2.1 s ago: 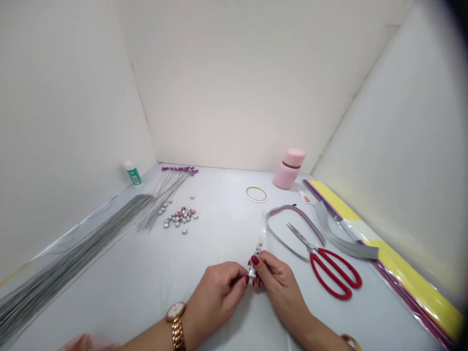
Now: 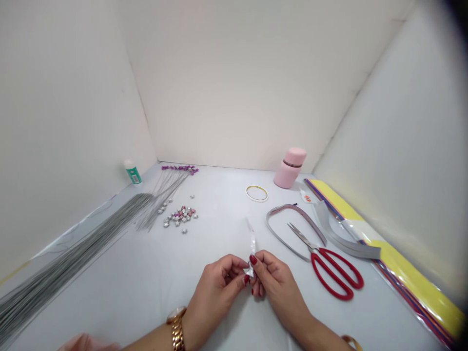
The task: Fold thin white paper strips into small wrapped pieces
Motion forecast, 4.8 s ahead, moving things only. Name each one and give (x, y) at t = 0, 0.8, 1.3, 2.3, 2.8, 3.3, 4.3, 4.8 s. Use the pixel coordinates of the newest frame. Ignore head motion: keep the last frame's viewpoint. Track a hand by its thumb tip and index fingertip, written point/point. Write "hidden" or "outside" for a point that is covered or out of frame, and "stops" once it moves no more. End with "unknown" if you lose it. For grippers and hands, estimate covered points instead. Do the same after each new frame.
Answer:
thin white patterned paper strip: (253, 249) (237, 252) (231, 241) (247, 268) (242, 267) (230, 296) (243, 265) (242, 264)
left hand: (249, 274)/(250, 272) (245, 265)/(245, 277) (238, 267)/(241, 250) (250, 281)/(248, 292) (247, 272)/(250, 263) (249, 265)/(249, 268) (247, 266)/(248, 265) (246, 268)/(248, 267)
right hand: (253, 255)/(253, 272) (250, 258)/(249, 272) (249, 262)/(249, 276) (252, 256)/(251, 267) (249, 259)/(249, 273) (248, 265)/(247, 278) (248, 261)/(248, 274) (248, 261)/(249, 272)

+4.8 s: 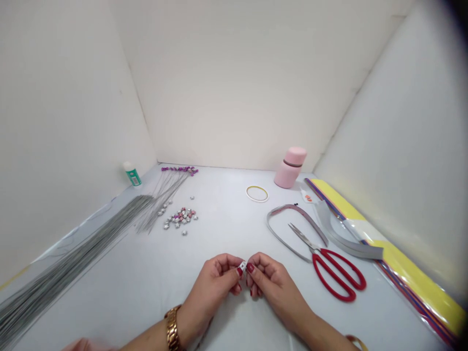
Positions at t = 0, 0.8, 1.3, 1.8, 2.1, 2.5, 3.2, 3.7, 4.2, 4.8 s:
thin white patterned paper strip: (243, 266) (244, 269) (244, 272) (244, 272) (243, 272) (240, 270) (244, 265) (244, 254) (236, 296) (241, 303)
left hand: (246, 271)/(249, 269) (244, 262)/(243, 272) (249, 269)/(247, 277) (245, 270)/(246, 277) (246, 272)/(246, 273) (247, 273)/(245, 265) (236, 268)/(248, 266) (245, 267)/(244, 276) (241, 267)/(243, 275) (242, 273)/(250, 270)
right hand: (248, 264)/(250, 275) (248, 267)/(247, 280) (247, 268)/(249, 281) (248, 268)/(249, 279) (248, 269)/(248, 280) (248, 267)/(248, 280) (251, 263)/(250, 270) (253, 262)/(251, 271) (246, 270)/(248, 287) (249, 265)/(242, 280)

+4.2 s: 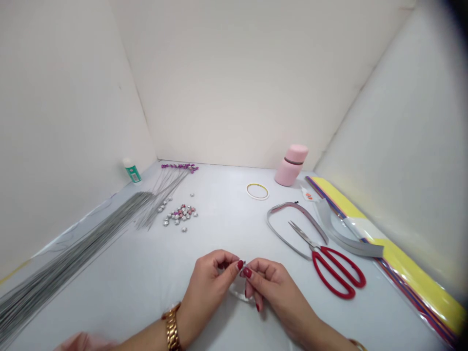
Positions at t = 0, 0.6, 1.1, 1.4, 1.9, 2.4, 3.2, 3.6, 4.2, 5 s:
thin white patterned paper strip: (235, 292) (241, 299) (237, 297) (248, 291) (248, 289) (238, 287) (252, 290) (252, 288) (246, 291) (245, 296)
left hand: (240, 263)/(242, 271) (241, 269)/(249, 267) (244, 261)/(247, 271) (238, 266)/(245, 271) (244, 266)/(250, 265) (244, 262)/(243, 264) (238, 268)/(246, 269) (239, 269)/(247, 272) (241, 263)/(246, 265) (241, 268)/(250, 266)
right hand: (245, 266)/(247, 283) (249, 262)/(242, 276) (245, 266)/(244, 283) (246, 265)/(242, 282) (247, 263)/(240, 276) (244, 268)/(243, 279) (249, 262)/(241, 277) (251, 261)/(241, 277) (245, 265)/(241, 280) (248, 263)/(240, 269)

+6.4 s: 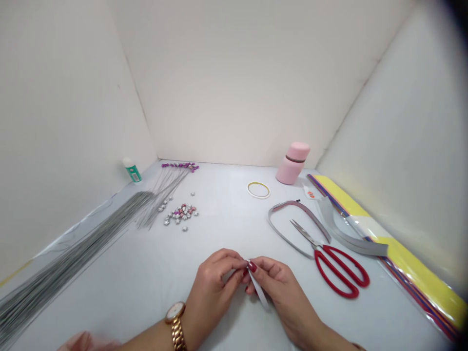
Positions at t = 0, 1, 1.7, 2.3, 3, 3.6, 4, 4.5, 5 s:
thin white patterned paper strip: (257, 285) (252, 293) (250, 279) (251, 279) (251, 278) (250, 283) (247, 279) stops
left hand: (242, 268)/(252, 270) (242, 269)/(252, 270) (245, 259)/(245, 263) (242, 260)/(246, 264) (247, 263)/(249, 264) (239, 265)/(248, 264) (241, 263)/(246, 261) (243, 268)/(253, 269) (245, 267)/(248, 269)
right hand: (251, 263)/(243, 271) (248, 264)/(240, 275) (247, 265)/(244, 280) (247, 265)/(244, 276) (247, 264)/(243, 273) (245, 266)/(246, 280) (245, 268)/(247, 283) (249, 262)/(241, 269) (248, 265)/(246, 270)

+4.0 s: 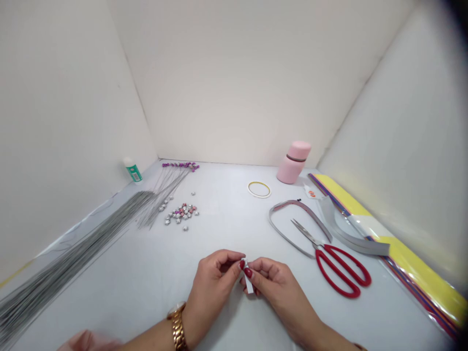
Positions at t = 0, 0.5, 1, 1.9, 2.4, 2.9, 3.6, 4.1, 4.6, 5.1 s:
thin white patterned paper strip: (248, 279) (247, 278) (249, 276) (245, 265) (246, 260) stops
left hand: (241, 263)/(246, 261) (244, 268)/(254, 268) (246, 266)/(249, 268) (245, 260)/(243, 264) (250, 263)/(252, 260) (251, 264)/(250, 260) (249, 264)/(247, 258) stops
right hand: (246, 267)/(248, 283) (249, 262)/(242, 268) (249, 264)/(246, 270) (245, 271)/(245, 268) (251, 260)/(248, 260) (252, 262)/(251, 265) (250, 265)/(252, 268) (254, 260)/(257, 260) (253, 260)/(254, 261) (253, 264)/(256, 265)

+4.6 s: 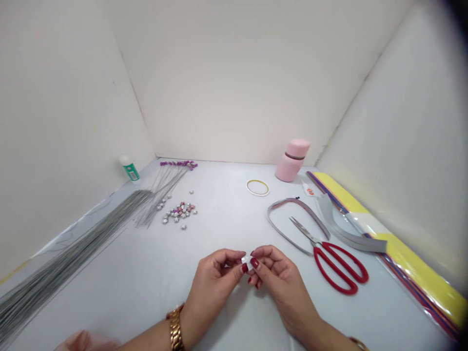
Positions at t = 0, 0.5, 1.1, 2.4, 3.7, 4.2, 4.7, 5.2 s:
thin white patterned paper strip: (247, 261) (246, 261) (248, 262) (247, 264) (250, 276) (249, 273) (249, 269) (250, 264)
left hand: (247, 264)/(247, 259) (247, 264)/(246, 257) (246, 266)/(248, 259) (247, 268)/(248, 264) (251, 281)/(253, 266) (254, 278)/(253, 273) (254, 271)/(254, 269) (249, 268)/(254, 263)
right hand: (252, 259)/(253, 259) (252, 262)/(255, 264) (252, 258)/(258, 261) (250, 259)/(249, 270) (252, 270)/(255, 277) (254, 260)/(256, 270) (255, 258)/(255, 271) (254, 258)/(254, 274)

